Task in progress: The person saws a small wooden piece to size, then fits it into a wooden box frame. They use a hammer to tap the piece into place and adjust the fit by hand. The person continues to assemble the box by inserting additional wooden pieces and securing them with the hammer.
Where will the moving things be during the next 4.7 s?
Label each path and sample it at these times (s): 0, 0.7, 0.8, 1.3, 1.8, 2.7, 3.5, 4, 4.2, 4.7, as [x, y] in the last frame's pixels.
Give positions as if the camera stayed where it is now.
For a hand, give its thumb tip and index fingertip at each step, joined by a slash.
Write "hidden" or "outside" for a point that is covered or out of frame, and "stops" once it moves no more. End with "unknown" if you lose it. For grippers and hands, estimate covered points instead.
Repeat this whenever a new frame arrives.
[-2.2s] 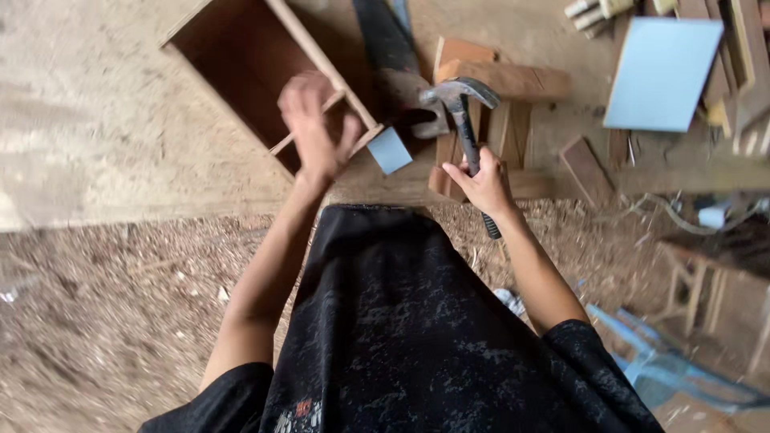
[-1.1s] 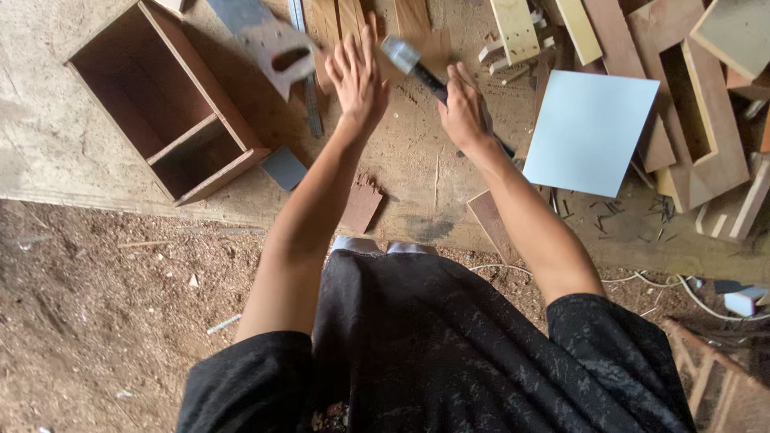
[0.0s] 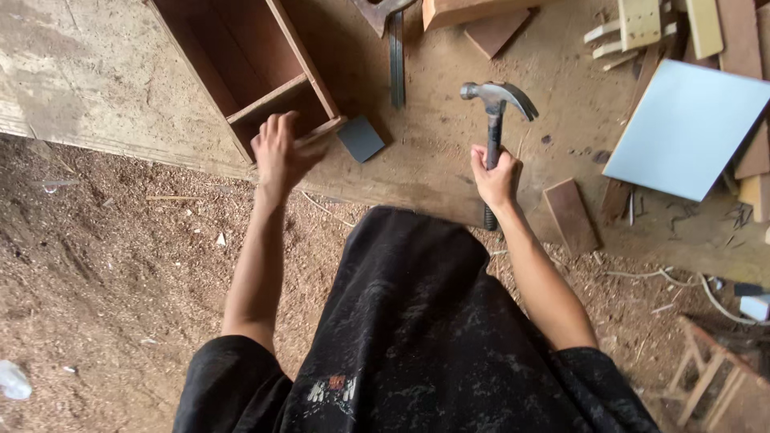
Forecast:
claw hammer with black handle: [494, 136] [554, 185] [583, 199] [646, 258] [572, 218] [529, 216] [526, 223] [540, 222] [561, 205] [542, 214]
wooden box with divider: [250, 66] [324, 127] [382, 154] [536, 139] [535, 146] [547, 143] [550, 142] stops
left hand: [320, 146]/[291, 114] [359, 182]/[337, 164] [409, 224]/[386, 205] [500, 214]/[499, 199] [507, 121]/[490, 97] [504, 129]/[494, 108] [508, 127]/[494, 108] [509, 116]/[497, 98] [510, 110]/[494, 90] [511, 115]/[499, 99]
right hand: [474, 151]/[477, 149] [531, 198]/[531, 205] [554, 210]/[555, 225] [617, 266]/[614, 279] [566, 227]/[564, 247] [532, 236]/[532, 235] [524, 240]/[531, 254] [541, 234]/[544, 232] [556, 222]/[557, 227] [544, 227]/[549, 231]

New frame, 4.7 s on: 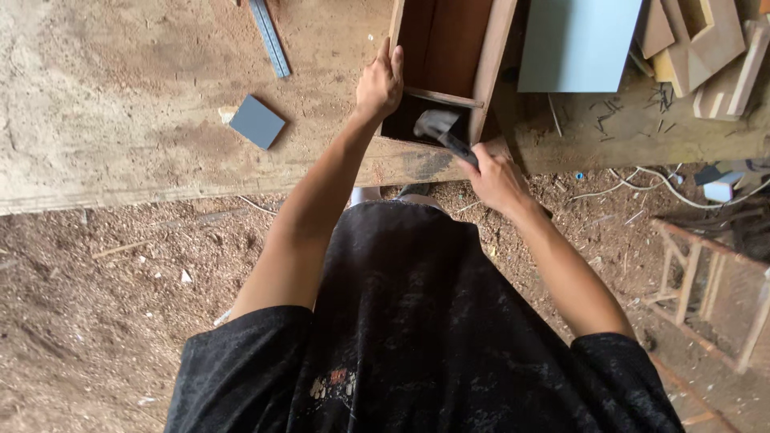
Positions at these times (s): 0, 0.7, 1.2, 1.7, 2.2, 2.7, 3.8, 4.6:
claw hammer with black handle: [460, 147] [461, 138] [464, 137] [478, 129] [540, 95] [524, 99] stops
wooden box with divider: [445, 63] [449, 58] [450, 61] [459, 59] [458, 68] [458, 68] [447, 73] [443, 79]
small square wood piece with blue-gray face: [256, 121] [256, 121] [256, 121] [256, 121] [264, 118] [392, 108] [466, 133] [469, 127]
left hand: [398, 52]/[386, 41] [401, 47]/[388, 38] [400, 51]/[389, 45] [392, 52]/[382, 43] [294, 133]/[241, 99] [394, 143]/[380, 82] [449, 97]/[427, 89] [444, 101]/[425, 91]
right hand: [464, 160]/[471, 162] [458, 161]/[465, 166] [462, 162]/[467, 165] [476, 141]/[480, 150] [530, 99]/[535, 106] [488, 94]/[484, 83] [468, 122]/[474, 131] [462, 121]/[478, 117]

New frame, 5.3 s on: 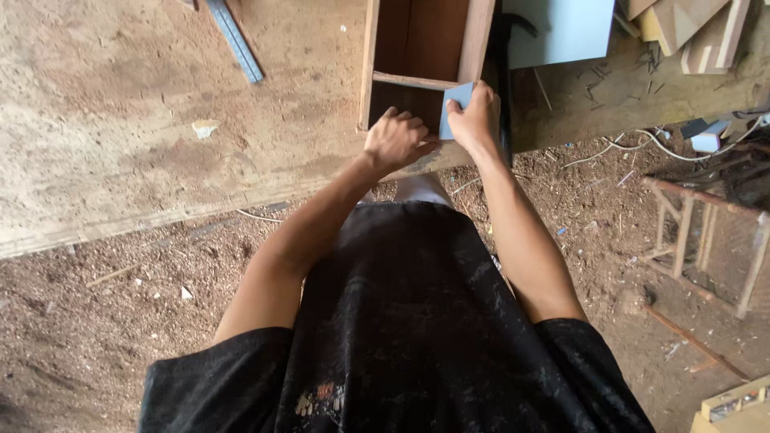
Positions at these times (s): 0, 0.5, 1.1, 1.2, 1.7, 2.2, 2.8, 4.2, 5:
claw hammer with black handle: [505, 79] [505, 79] [505, 79] [505, 79] [509, 72] [525, 68] [445, 126] [437, 126] [443, 135]
wooden box with divider: [423, 58] [422, 59] [431, 37] [431, 37] [438, 40] [435, 51] [427, 51] [433, 31] [439, 24]
small square wood piece with blue-gray face: [456, 111] [455, 104] [453, 92] [442, 71] [446, 54] [355, 80] [358, 162] stops
left hand: [437, 146]/[416, 132] [439, 138]/[416, 133] [437, 71]/[436, 64] [422, 54]/[422, 49] [418, 35]/[410, 35] [359, 68]/[327, 63] [368, 120]/[350, 97] [366, 123]/[353, 107] [370, 119]/[361, 107]
right hand: [452, 98]/[467, 90] [450, 91]/[463, 85] [455, 72]/[446, 75] [495, 53]/[475, 59] [503, 85]/[512, 65] [527, 86]/[528, 99] [450, 140]/[462, 129] [442, 131]/[456, 120] [442, 137]/[454, 123]

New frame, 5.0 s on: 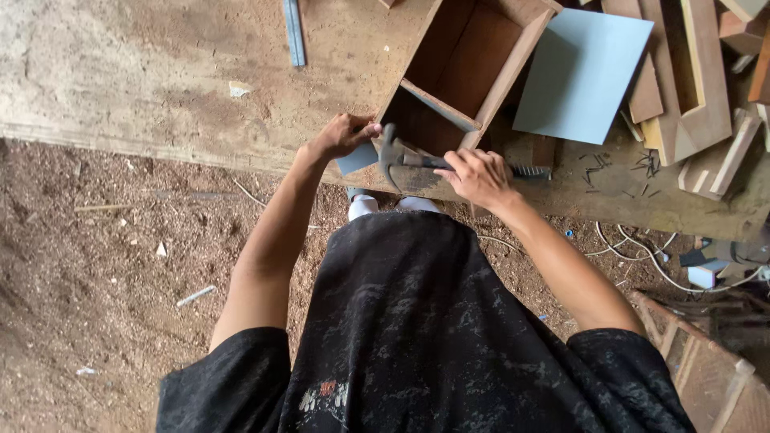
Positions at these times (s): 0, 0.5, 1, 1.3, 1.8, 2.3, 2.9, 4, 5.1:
claw hammer with black handle: [439, 165] [443, 149] [547, 137] [547, 145] [556, 158] [552, 155] [553, 156] [523, 172] [517, 164]
wooden box with divider: [463, 75] [463, 74] [457, 87] [457, 87] [457, 87] [457, 87] [457, 87] [457, 101] [457, 96]
small square wood piece with blue-gray face: [356, 156] [357, 157] [339, 125] [376, 115] [416, 104] [452, 124] [456, 132] [420, 105] [418, 101]
left hand: [379, 129]/[377, 122] [378, 130]/[379, 128] [340, 99]/[339, 113] [373, 79]/[368, 103] [422, 95]/[411, 107] [452, 129]/[445, 126] [456, 134]/[446, 129] [429, 88]/[413, 84] [428, 87]/[416, 94]
right hand: [438, 168]/[453, 160] [445, 155]/[457, 150] [529, 153]/[532, 169] [530, 157]/[534, 173] [536, 164]/[536, 176] [527, 169]/[529, 174] [527, 169]/[529, 174] [521, 186]/[523, 202] [504, 179]/[504, 194]

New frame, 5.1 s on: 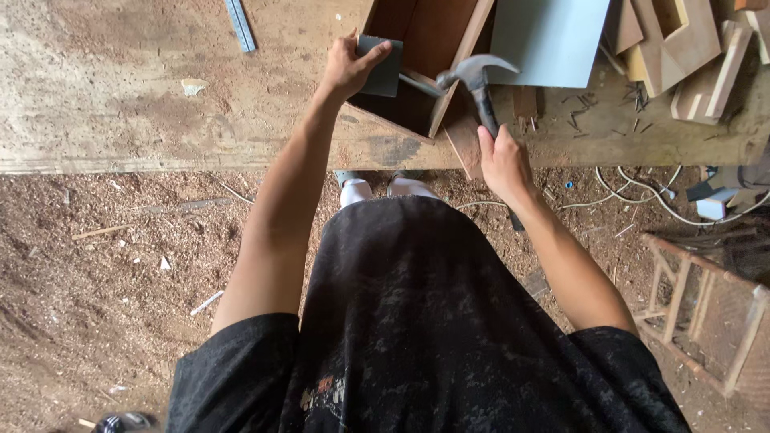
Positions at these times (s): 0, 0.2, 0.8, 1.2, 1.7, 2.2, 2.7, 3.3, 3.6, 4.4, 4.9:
claw hammer with black handle: [487, 117] [465, 135] [459, 139] [479, 128] [518, 141] [523, 146] [524, 143] [515, 141] stops
wooden box with divider: [419, 54] [422, 52] [424, 48] [427, 50] [430, 54] [430, 54] [430, 54] [430, 54] [432, 39] [412, 50] [404, 46]
small square wood piece with blue-gray face: [378, 66] [378, 67] [378, 70] [377, 70] [379, 73] [417, 110] [421, 113] [406, 106] [402, 100] [406, 103] [417, 111]
left hand: [385, 49]/[376, 59] [389, 48]/[381, 57] [389, 49]/[376, 59] [387, 52]/[374, 59] [388, 58]/[372, 59] [421, 116]/[409, 106] [423, 120]/[412, 109] [405, 114]/[399, 97] [405, 114]/[397, 106] [394, 78]/[385, 71] [395, 80]/[381, 74]
right hand: [478, 136]/[482, 152] [470, 149]/[475, 161] [467, 150]/[475, 153] [470, 145]/[473, 162] [512, 140]/[507, 158] [519, 146]/[510, 167] [518, 140]/[513, 154] [451, 112]/[466, 103] [439, 102]/[461, 89] [401, 102]/[415, 102] [417, 105]/[421, 108]

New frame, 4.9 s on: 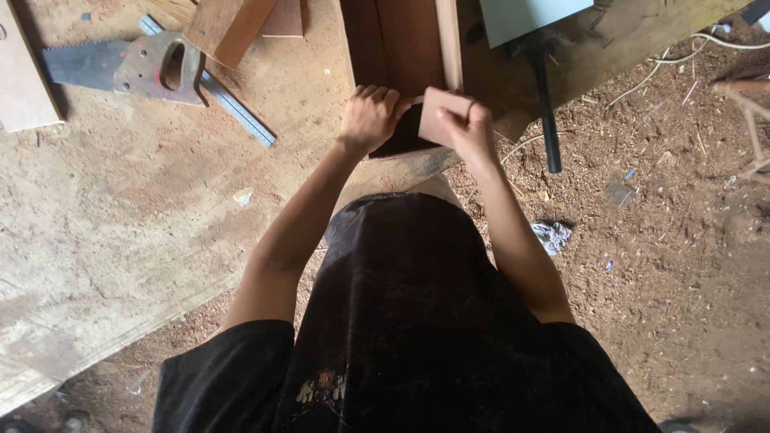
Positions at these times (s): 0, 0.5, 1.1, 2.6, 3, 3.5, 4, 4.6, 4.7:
wooden box with divider: [403, 66] [405, 70] [404, 72] [408, 68] [393, 70] [379, 92] [359, 115] stops
small square wood piece with blue-gray face: [444, 117] [427, 114] [432, 116] [471, 104] [495, 96] [493, 123] [439, 39] [403, 77] [399, 69]
left hand: [409, 101]/[394, 101] [408, 98]/[395, 97] [425, 165]/[423, 86] [401, 103]/[389, 94] [402, 106]/[389, 104] [374, 154]/[368, 140] [408, 164]/[394, 161] [420, 117]/[370, 94] [410, 91]/[363, 71]
right hand: [442, 111]/[445, 112] [429, 115]/[432, 118] [423, 114]/[429, 125] [494, 86]/[484, 67] [509, 92]/[513, 87] [501, 113]/[496, 111] [434, 39]/[434, 41] [409, 75]/[411, 71] [410, 67]/[411, 60]

